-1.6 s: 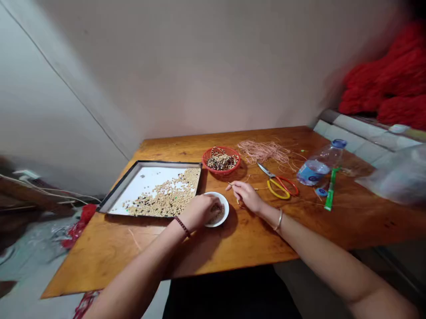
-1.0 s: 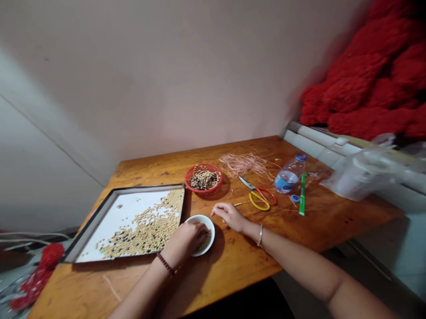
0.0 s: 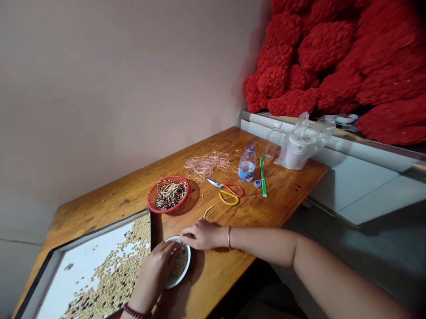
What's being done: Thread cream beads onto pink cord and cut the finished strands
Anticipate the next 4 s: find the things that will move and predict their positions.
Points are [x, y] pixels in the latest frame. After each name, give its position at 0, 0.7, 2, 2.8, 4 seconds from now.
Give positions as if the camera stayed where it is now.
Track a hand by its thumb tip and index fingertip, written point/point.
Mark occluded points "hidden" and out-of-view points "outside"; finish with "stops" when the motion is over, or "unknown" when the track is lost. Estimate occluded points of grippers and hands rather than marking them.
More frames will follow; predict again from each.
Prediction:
pink cord strung with cream beads: [206, 213] [210, 213] [203, 230] hidden [201, 233]
left hand: [179, 249]/[182, 247] [182, 252]/[177, 255] [271, 268]/[291, 269] [266, 283]/[278, 289] [181, 255]/[179, 257]
right hand: [182, 240]/[181, 241] [184, 236]/[181, 235] [191, 210]/[189, 217] [191, 221]/[190, 229] [174, 218]/[175, 225]

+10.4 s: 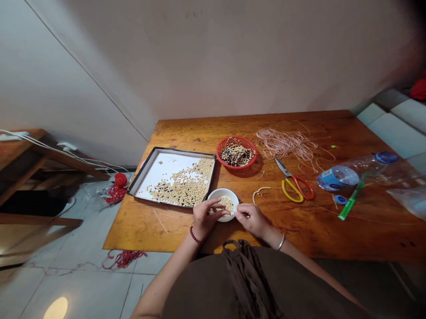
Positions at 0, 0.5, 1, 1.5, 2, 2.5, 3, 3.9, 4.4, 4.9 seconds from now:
pink cord strung with cream beads: [256, 191] [256, 191] [256, 190] [256, 193] [260, 199] [263, 201] [264, 201] [269, 197] [270, 197] [266, 199]
left hand: [227, 212]/[220, 201] [227, 212]/[221, 202] [226, 213]/[222, 204] [226, 212]/[224, 212] [230, 205]/[230, 202] [236, 202]/[233, 200] [230, 197]/[227, 203] [229, 212]/[227, 201] [230, 208]/[227, 204] [229, 200]/[228, 196]
right hand: [235, 212]/[246, 221] [234, 213]/[245, 221] [234, 212]/[244, 221] [232, 212]/[241, 221] [233, 203]/[241, 211] [238, 195]/[241, 204] [241, 192]/[232, 202] [244, 192]/[243, 194] [243, 189]/[246, 196] [235, 197]/[242, 202]

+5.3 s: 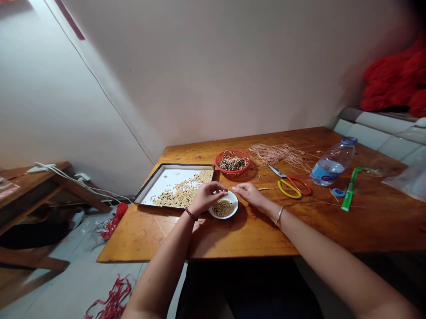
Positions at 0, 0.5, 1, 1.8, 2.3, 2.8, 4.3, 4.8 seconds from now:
left hand: [229, 194]/[227, 192] [230, 194]/[226, 192] [229, 195]/[226, 193] [228, 194]/[225, 194] [229, 196]/[227, 197] [230, 198]/[228, 197] [228, 195]/[227, 204] [230, 196]/[226, 197]
right hand: [232, 188]/[242, 196] [233, 187]/[242, 196] [233, 189]/[241, 197] [233, 189]/[242, 198] [233, 190]/[242, 199] [235, 192]/[243, 199] [230, 199]/[239, 206] [236, 190]/[244, 199]

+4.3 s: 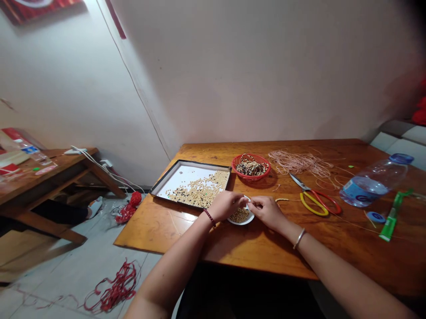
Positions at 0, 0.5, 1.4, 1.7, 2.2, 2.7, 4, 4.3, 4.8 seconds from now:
left hand: [246, 199]/[243, 207] [249, 200]/[243, 200] [249, 201]/[242, 201] [248, 201]/[241, 202] [251, 203]/[246, 202] [250, 202]/[246, 200] [246, 208]/[243, 200] [245, 218]/[244, 207] [245, 212]/[244, 211]
right hand: [248, 203]/[256, 212] [255, 194]/[263, 205] [254, 196]/[263, 207] [254, 197]/[263, 207] [253, 198]/[262, 208] [251, 198]/[260, 208] [258, 193]/[254, 198] [257, 195]/[253, 200] [255, 193]/[253, 200]

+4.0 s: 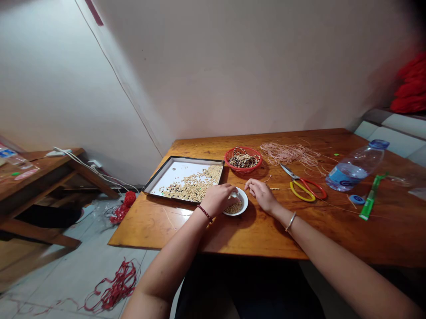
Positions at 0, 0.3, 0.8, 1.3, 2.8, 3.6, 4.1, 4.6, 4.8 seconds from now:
left hand: [239, 200]/[235, 193] [238, 210]/[237, 200] [238, 204]/[237, 203] [239, 191]/[236, 190] [239, 196]/[238, 195] stops
right hand: [250, 185]/[246, 190] [249, 187]/[245, 192] [246, 185]/[245, 192] [242, 186]/[251, 194] [243, 191]/[252, 197] stops

